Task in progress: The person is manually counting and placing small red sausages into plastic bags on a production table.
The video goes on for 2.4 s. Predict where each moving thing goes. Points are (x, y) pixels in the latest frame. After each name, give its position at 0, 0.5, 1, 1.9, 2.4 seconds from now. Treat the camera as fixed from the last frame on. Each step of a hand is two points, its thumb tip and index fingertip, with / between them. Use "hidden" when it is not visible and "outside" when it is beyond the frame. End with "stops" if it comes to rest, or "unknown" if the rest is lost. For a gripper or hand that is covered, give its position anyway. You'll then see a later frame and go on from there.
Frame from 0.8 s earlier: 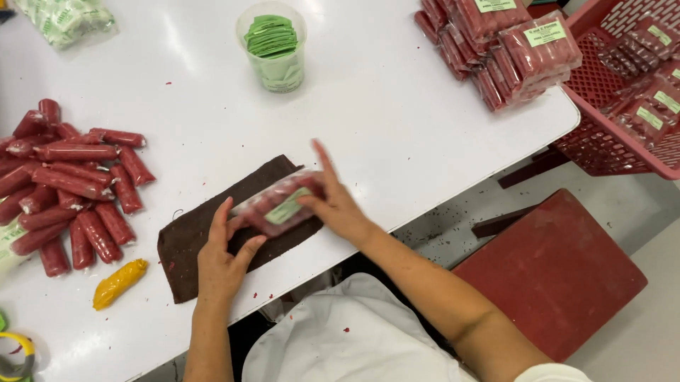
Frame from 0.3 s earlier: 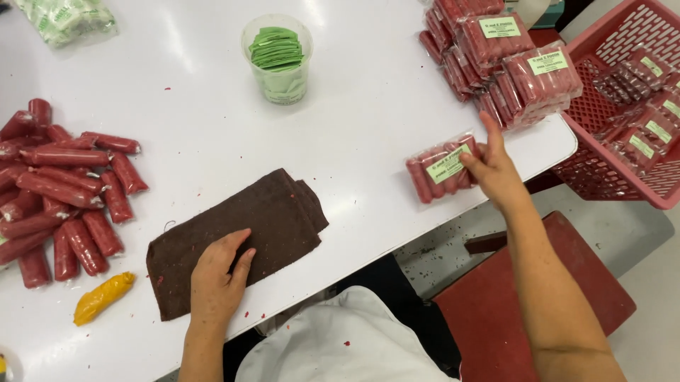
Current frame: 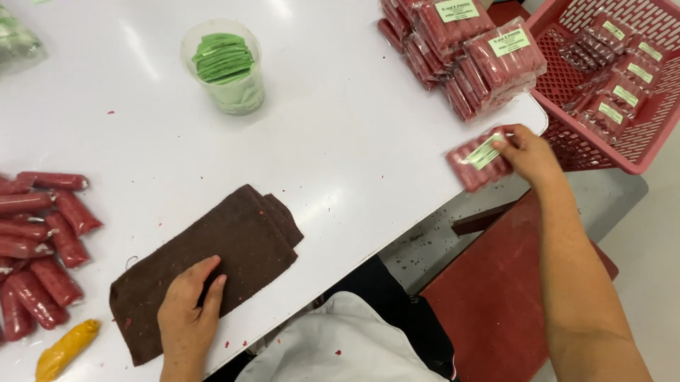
labeled pack of red sausages: (480, 158) (499, 110) hidden hidden hidden
empty clear plastic bag: hidden hidden hidden outside (241, 220)
left hand: (219, 279)/(217, 260) (222, 267)/(220, 250) outside outside (242, 256)/(243, 260)
right hand: (496, 145)/(496, 136) (493, 127)/(526, 105) (391, 202)/(384, 187) outside/(190, 323) (262, 209)/(301, 166)

